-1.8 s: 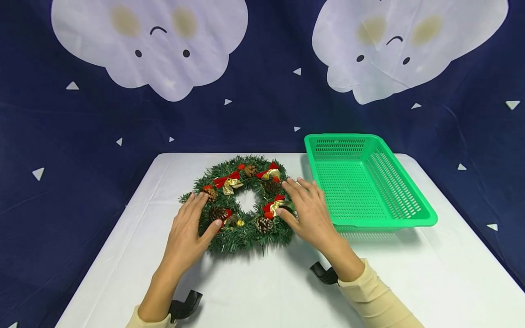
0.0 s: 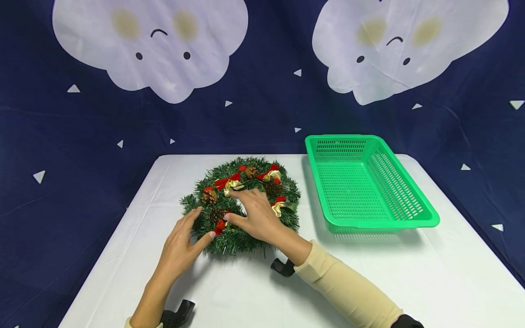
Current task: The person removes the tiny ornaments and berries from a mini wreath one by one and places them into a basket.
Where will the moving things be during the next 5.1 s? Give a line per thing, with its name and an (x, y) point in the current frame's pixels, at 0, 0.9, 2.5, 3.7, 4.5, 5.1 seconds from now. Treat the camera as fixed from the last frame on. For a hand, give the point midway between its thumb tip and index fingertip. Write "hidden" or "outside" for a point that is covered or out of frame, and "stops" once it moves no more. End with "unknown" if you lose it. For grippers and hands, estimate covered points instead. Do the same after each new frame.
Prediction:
dark pine cone with white tips: (218, 216) (218, 216) (222, 214) (223, 208) (230, 201) (240, 196)
right hand: (227, 204) (217, 206) (215, 213) (216, 206) (225, 199) (235, 193)

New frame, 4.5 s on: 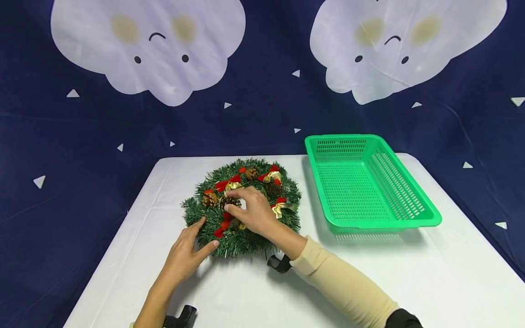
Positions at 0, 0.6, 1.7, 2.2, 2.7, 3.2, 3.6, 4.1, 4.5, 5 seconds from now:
dark pine cone with white tips: (231, 203) (240, 197) (285, 187) (303, 181) (320, 178) (336, 178) (346, 177) (354, 179) (358, 180) (359, 181)
right hand: (225, 201) (235, 195) (281, 184) (301, 178) (319, 176) (335, 175) (345, 174) (355, 175) stops

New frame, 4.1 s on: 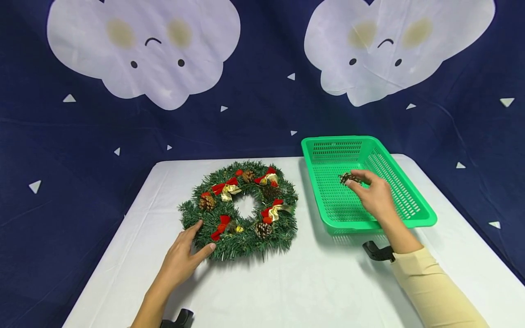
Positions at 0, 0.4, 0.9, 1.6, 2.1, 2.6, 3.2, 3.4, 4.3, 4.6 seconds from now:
dark pine cone with white tips: (349, 179) (353, 181) (354, 182) (353, 187) (367, 221) stops
right hand: (351, 176) (354, 177) (354, 178) (352, 184) (353, 183) (353, 179) (342, 179) (333, 181) (294, 193) (282, 202)

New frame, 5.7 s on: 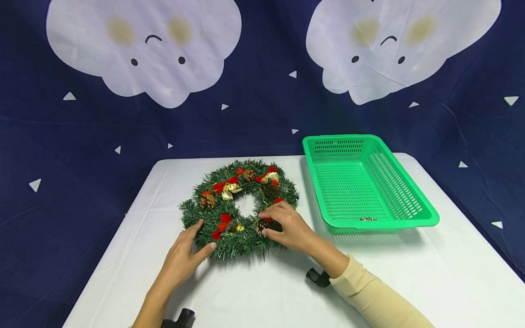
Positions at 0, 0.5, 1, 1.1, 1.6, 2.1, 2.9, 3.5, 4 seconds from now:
dark pine cone with white tips: (263, 228) (265, 228) (265, 229) (265, 230) (265, 231) (265, 228) (264, 220) (269, 212) (281, 202)
right hand: (261, 225) (258, 227) (257, 230) (257, 231) (257, 232) (256, 229) (257, 222) (264, 211) (277, 202)

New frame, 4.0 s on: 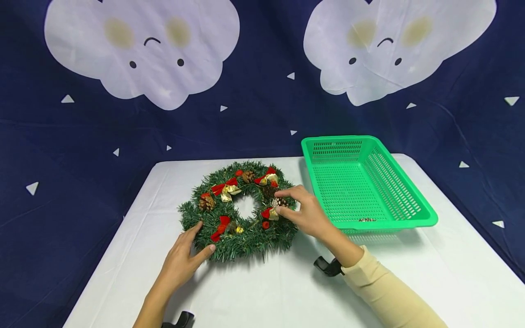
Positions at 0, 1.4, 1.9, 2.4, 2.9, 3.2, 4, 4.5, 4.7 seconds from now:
dark pine cone with white tips: (280, 203) (322, 183) (333, 179) (343, 177) (351, 175) (352, 176) (351, 183) (347, 190) (344, 197)
right hand: (276, 203) (320, 180) (330, 175) (340, 172) (348, 172) (349, 172) (350, 177) (346, 183) (345, 185)

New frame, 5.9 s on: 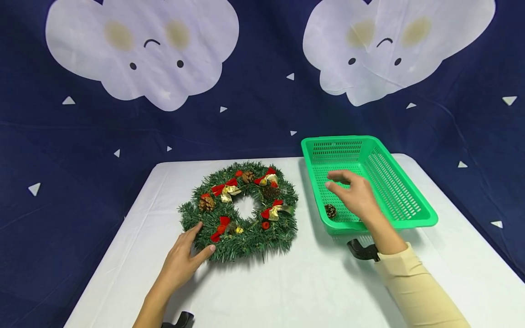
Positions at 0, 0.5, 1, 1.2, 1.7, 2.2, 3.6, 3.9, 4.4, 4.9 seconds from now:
right hand: (328, 178) (314, 179) (299, 182) (292, 181) (282, 182) (275, 183) (269, 187) stops

